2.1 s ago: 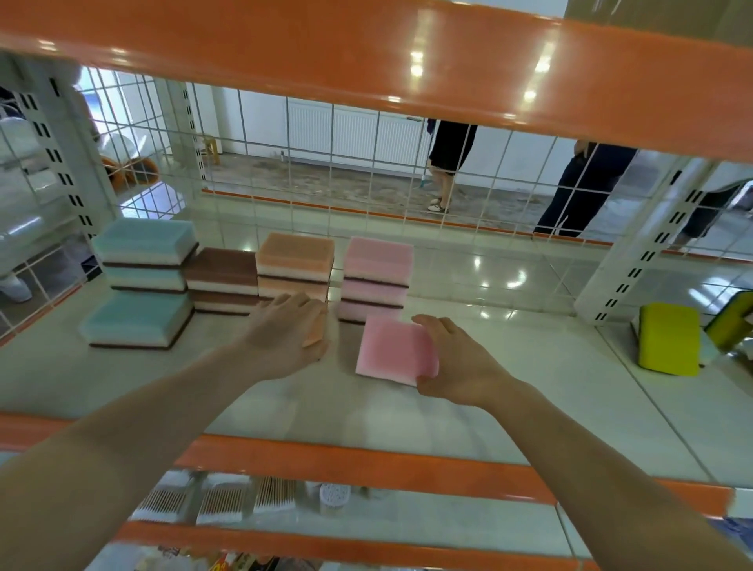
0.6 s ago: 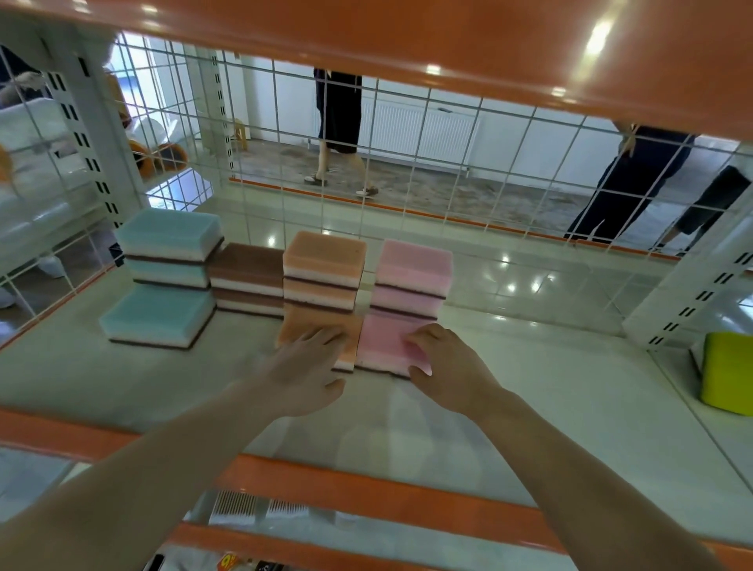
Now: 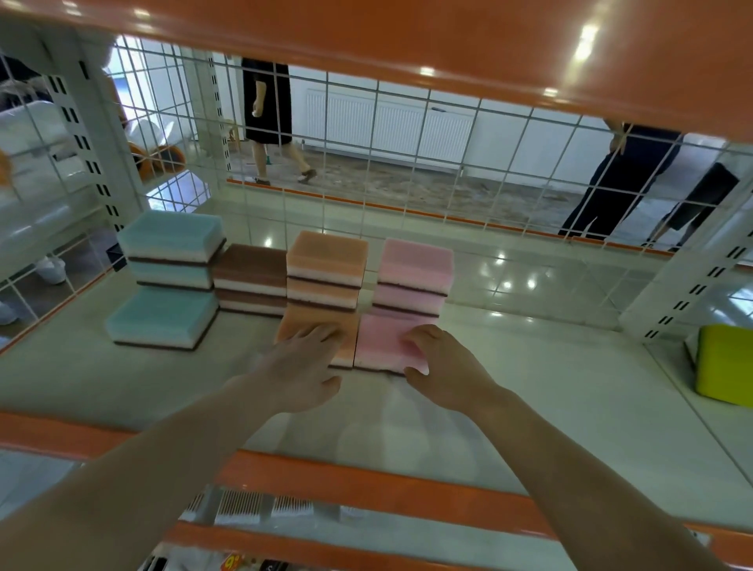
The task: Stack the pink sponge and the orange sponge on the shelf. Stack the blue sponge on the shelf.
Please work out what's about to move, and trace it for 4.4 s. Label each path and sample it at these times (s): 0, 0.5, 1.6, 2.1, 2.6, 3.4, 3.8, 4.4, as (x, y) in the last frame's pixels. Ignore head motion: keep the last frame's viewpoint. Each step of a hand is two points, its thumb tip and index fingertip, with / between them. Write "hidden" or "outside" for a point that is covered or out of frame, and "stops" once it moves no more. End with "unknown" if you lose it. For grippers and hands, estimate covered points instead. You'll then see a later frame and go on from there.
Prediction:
left hand: (346, 368)/(348, 330) (339, 362)/(344, 325) (337, 292)/(337, 241) (334, 314)/(347, 284) (370, 375)/(376, 366) (590, 452)/(589, 431) (709, 496)/(698, 470) outside
right hand: (403, 363)/(399, 327) (399, 359)/(395, 324) (399, 300)/(408, 256) (415, 305)/(415, 265) (448, 376)/(443, 342) (707, 496)/(687, 455) outside outside

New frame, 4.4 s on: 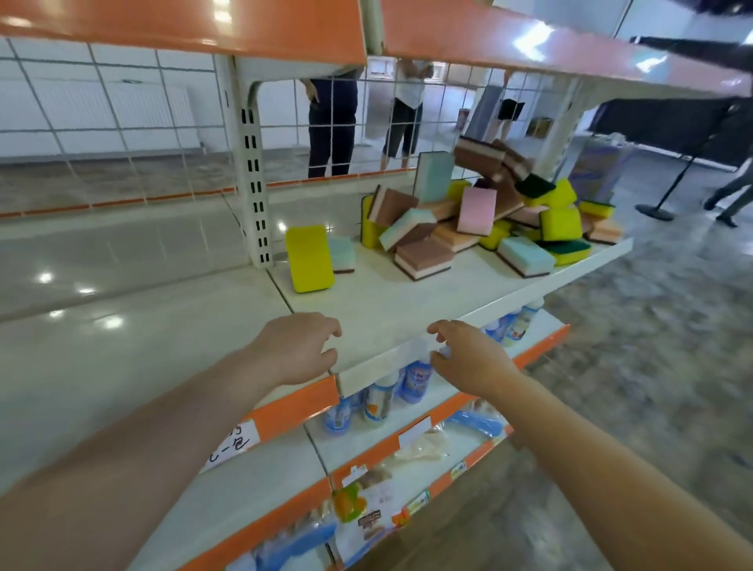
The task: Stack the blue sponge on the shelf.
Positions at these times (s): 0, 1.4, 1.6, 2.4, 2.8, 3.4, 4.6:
light blue sponge: (407, 227) (425, 217) (423, 220) (419, 233) (419, 235) (422, 233) (399, 279)
light blue sponge: (526, 255) (530, 245) (526, 245) (515, 249) (511, 252) (491, 251) (467, 294)
left hand: (339, 339)/(344, 321) (436, 235)/(437, 207) (435, 235)/(430, 203) (438, 237)/(427, 214) (438, 236)/(428, 212) (442, 236)/(432, 210) (421, 287)/(406, 254)
right hand: (430, 344)/(426, 319) (512, 270)/(520, 249) (511, 266)/(521, 248) (508, 262)/(516, 248) (504, 265)/(515, 244) (487, 265)/(494, 238) (463, 314)/(475, 275)

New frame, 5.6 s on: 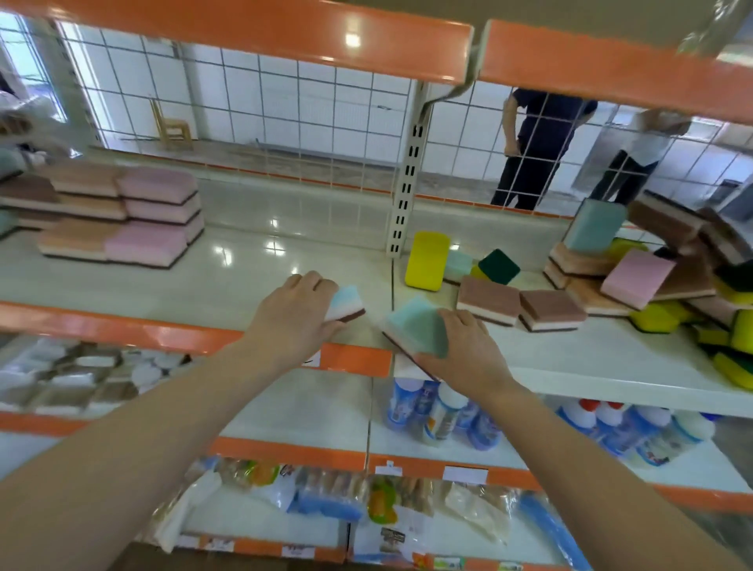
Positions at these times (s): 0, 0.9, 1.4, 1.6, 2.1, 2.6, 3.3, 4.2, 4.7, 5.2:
light blue sponge: (335, 306) (56, 284) outside outside outside outside outside outside outside outside
light blue sponge: (418, 328) (106, 296) outside outside outside outside outside outside outside outside
left hand: (346, 317)/(338, 277) (64, 299)/(65, 258) outside outside outside outside outside outside outside outside
right hand: (414, 349)/(436, 306) (172, 321)/(205, 278) (69, 311)/(107, 269) (40, 298)/(76, 256) outside/(4, 214) outside outside outside outside outside

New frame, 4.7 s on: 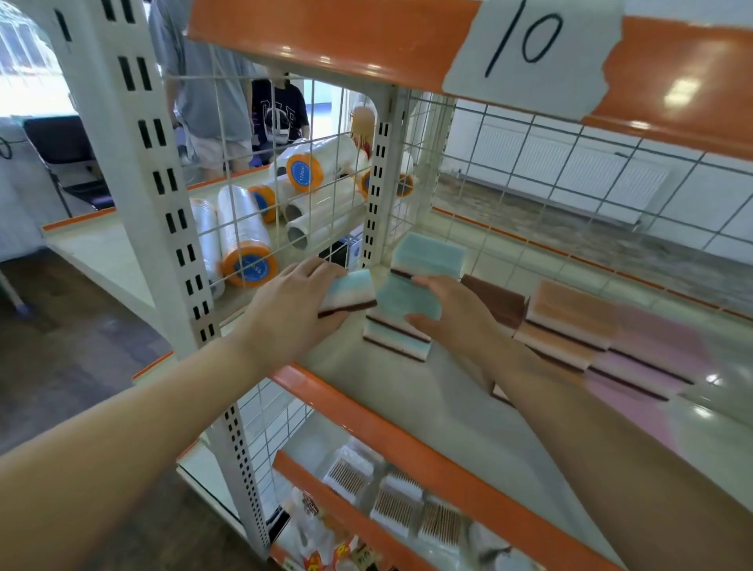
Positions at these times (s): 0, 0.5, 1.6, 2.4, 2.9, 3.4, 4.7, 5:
light blue sponge: (345, 293) (390, 307) (406, 302) (406, 299) (409, 286) (413, 278) (416, 287) (416, 289)
light blue sponge: (404, 306) (417, 321) stops
left hand: (350, 307)/(344, 264) (362, 349)/(379, 308) (393, 327)/(384, 274) (390, 316)/(373, 291) (406, 328)/(369, 248) (392, 299)/(388, 243) (403, 307)/(414, 248) (410, 308)/(417, 254)
right hand: (403, 312)/(411, 271) (424, 286)/(428, 269) (424, 284)/(433, 269) (428, 282)/(440, 280) (431, 280)/(448, 277) (473, 279)/(476, 277) (435, 273)/(442, 256) (436, 271)/(444, 256)

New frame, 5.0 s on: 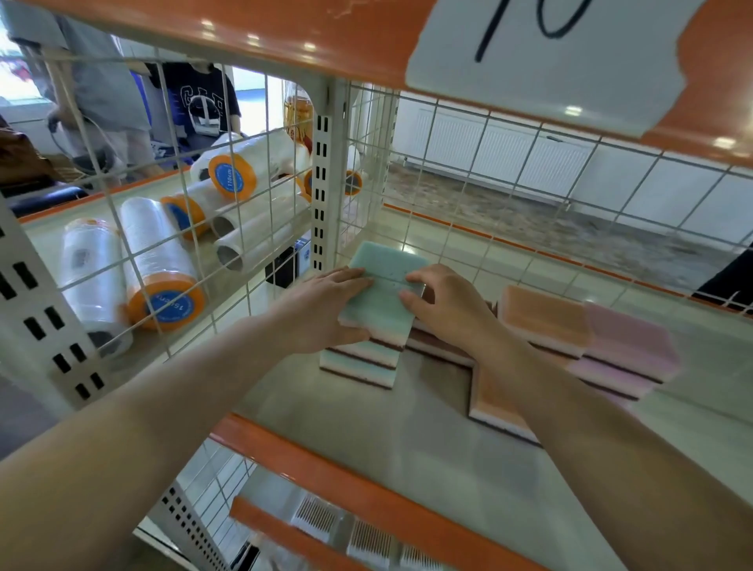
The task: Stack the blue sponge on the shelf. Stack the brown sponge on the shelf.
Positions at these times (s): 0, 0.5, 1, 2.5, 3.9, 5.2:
left hand: (371, 333)/(373, 268) (373, 333)/(375, 275) (416, 343)/(428, 299) outside outside outside
right hand: (397, 287)/(404, 268) (412, 296)/(416, 276) (462, 338)/(466, 315) outside outside outside

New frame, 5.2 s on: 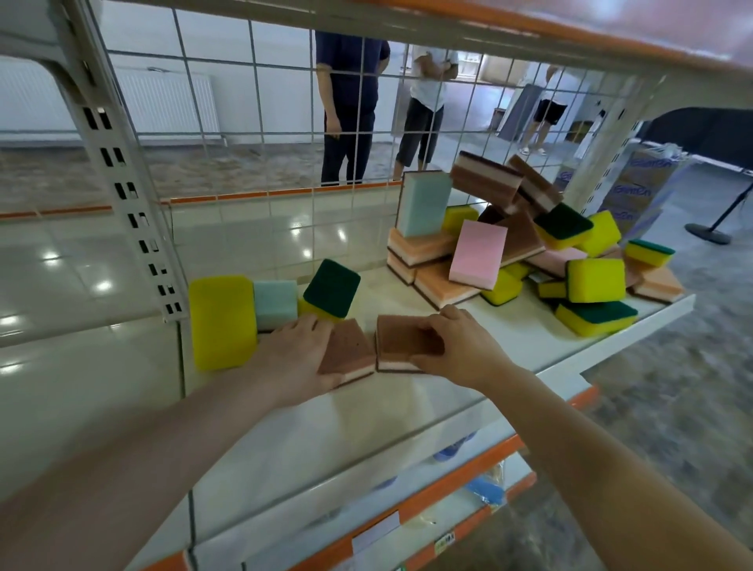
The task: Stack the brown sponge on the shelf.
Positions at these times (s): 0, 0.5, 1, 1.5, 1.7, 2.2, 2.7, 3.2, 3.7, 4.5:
brown sponge: (338, 352) (319, 382) (259, 410) (61, 487) outside outside outside outside hidden hidden
brown sponge: (411, 343) (394, 362) (353, 388) (209, 437) (105, 481) outside outside outside outside hidden
left hand: (352, 370)/(335, 326) (337, 401)/(313, 358) (277, 434)/(257, 374) (75, 522)/(60, 433) outside outside outside unknown
right hand: (407, 354)/(413, 318) (388, 381)/(391, 334) (344, 407)/(353, 351) (195, 466)/(217, 385) (85, 519)/(124, 419) outside outside outside unknown

